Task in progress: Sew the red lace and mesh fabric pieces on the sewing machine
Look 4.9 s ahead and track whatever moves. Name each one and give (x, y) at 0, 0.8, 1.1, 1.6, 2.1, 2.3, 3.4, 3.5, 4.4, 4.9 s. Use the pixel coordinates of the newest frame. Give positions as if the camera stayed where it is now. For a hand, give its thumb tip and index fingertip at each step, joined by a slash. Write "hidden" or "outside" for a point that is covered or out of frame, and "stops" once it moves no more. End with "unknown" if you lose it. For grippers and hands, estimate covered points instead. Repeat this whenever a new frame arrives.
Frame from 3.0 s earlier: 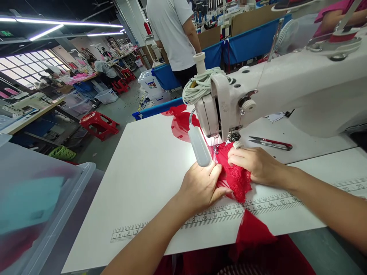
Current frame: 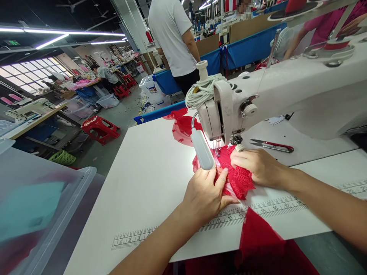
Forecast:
red lace and mesh piece: (233, 173) (230, 169) (231, 168) (232, 165) (230, 157) (231, 160) (226, 159) (227, 158) (228, 161) (231, 166)
left hand: (243, 205)/(226, 169) (242, 200)/(223, 166) (233, 188)/(222, 171) (220, 174)/(221, 180) (225, 170)/(213, 175) (218, 169)/(213, 174) unknown
right hand: (243, 165)/(242, 172) (247, 162)/(244, 169) (247, 163)/(236, 167) (254, 154)/(242, 156) (249, 149)/(246, 154) (250, 153)/(247, 155) (240, 154)/(244, 159) (242, 153)/(243, 158) (244, 161)/(239, 162) (246, 165)/(235, 172)

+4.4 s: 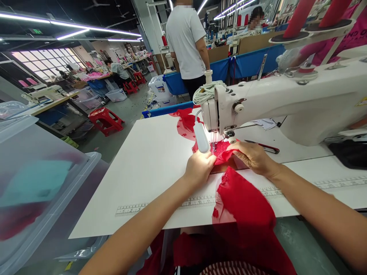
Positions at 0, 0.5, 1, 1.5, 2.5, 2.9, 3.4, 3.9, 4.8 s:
red lace and mesh piece: (221, 152) (224, 157) (223, 159) (223, 159) (221, 158) (222, 158) (221, 157) (221, 156) (218, 150)
left hand: (218, 161)/(209, 168) (213, 161)/(213, 167) (235, 186)/(219, 161) (235, 188)/(219, 160) (229, 179)/(216, 157) (231, 182)/(218, 159) (229, 181)/(216, 157) (209, 161)/(212, 167) (214, 154)/(210, 164)
right hand: (234, 152)/(230, 153) (236, 158)/(226, 163) (236, 164)/(224, 164) (235, 163)/(226, 162) (234, 161)/(222, 159) (233, 161)/(221, 158) (235, 158)/(221, 155) (229, 160)/(219, 153) (232, 153)/(223, 149)

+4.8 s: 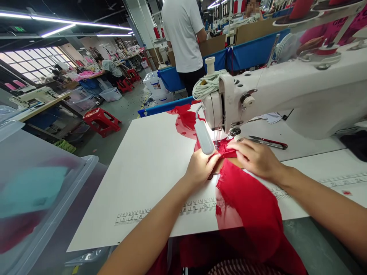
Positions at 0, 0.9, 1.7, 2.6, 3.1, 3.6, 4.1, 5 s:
red lace and mesh piece: (222, 149) (222, 150) (223, 151) (221, 151) (219, 148) (217, 147) (216, 145) (215, 143)
left hand: (218, 154)/(215, 165) (218, 161)/(215, 171) (244, 189)/(225, 166) (238, 180)/(223, 161) (238, 182)/(221, 158) (244, 188)/(222, 158) (238, 180)/(220, 155) (246, 187)/(223, 160)
right hand: (238, 152)/(228, 148) (231, 159)/(224, 152) (243, 156)/(239, 162) (243, 154)/(237, 157) (238, 154)/(230, 154) (239, 153)/(234, 156) (237, 149)/(231, 151) (233, 155)/(226, 159)

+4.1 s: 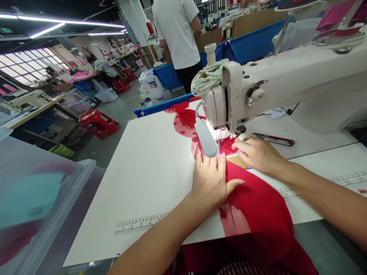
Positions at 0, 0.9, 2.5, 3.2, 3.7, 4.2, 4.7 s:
red lace and mesh piece: (219, 145) (218, 144) (195, 140) (185, 136) (187, 139) stops
red lace and mesh piece: (256, 208) (256, 208) (256, 208) (256, 208) (256, 208) (249, 221) (252, 236)
red lace and mesh piece: (185, 122) (185, 122) (180, 119) (166, 118) stops
left hand: (245, 182)/(223, 155) (254, 190)/(227, 160) (191, 125)/(187, 119) (163, 123)/(160, 120) (208, 215)/(218, 200) (283, 250)/(277, 214) outside/(267, 266)
right hand: (241, 148)/(234, 150) (237, 155)/(230, 159) (240, 149)/(232, 151) (243, 143)/(228, 146) (248, 146)/(239, 147) (265, 193)/(269, 195) (261, 191)/(258, 181)

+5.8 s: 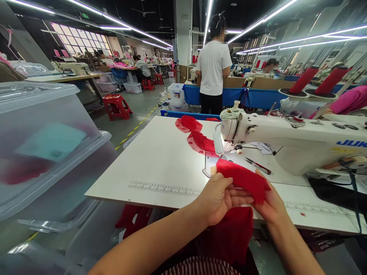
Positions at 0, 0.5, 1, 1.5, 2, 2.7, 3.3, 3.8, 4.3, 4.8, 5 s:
red lace and mesh piece: (241, 183) (229, 192) (230, 193) (231, 193) (233, 193) (229, 189) stops
left hand: (236, 182)/(240, 180) (234, 182)/(227, 184) (223, 179)/(222, 175) (220, 179)/(221, 171) (225, 185)/(220, 181) (210, 161)/(208, 165) (216, 165)/(221, 162) stops

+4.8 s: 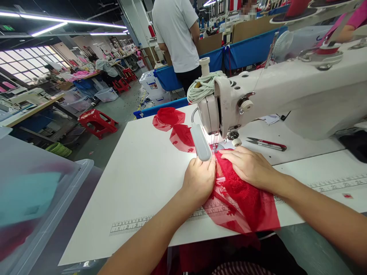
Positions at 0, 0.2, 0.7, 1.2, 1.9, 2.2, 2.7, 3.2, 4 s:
red lace and mesh piece: (241, 195) (241, 194) (241, 193) (242, 189) (242, 187) (241, 184) (241, 183) (241, 183) (238, 179)
left hand: (210, 165)/(214, 159) (210, 164)/(214, 158) (211, 164)/(213, 159) (232, 185)/(222, 168) (231, 187)/(220, 162) (227, 181)/(218, 159) (229, 181)/(217, 176) (233, 189)/(223, 165) (227, 183)/(219, 161)
right hand: (236, 162)/(221, 158) (235, 161)/(221, 158) (231, 161)/(220, 156) (241, 165)/(228, 166) (242, 162)/(229, 161) (240, 159)/(227, 159) (238, 158)/(222, 155) (241, 159)/(226, 163) (240, 156)/(225, 159)

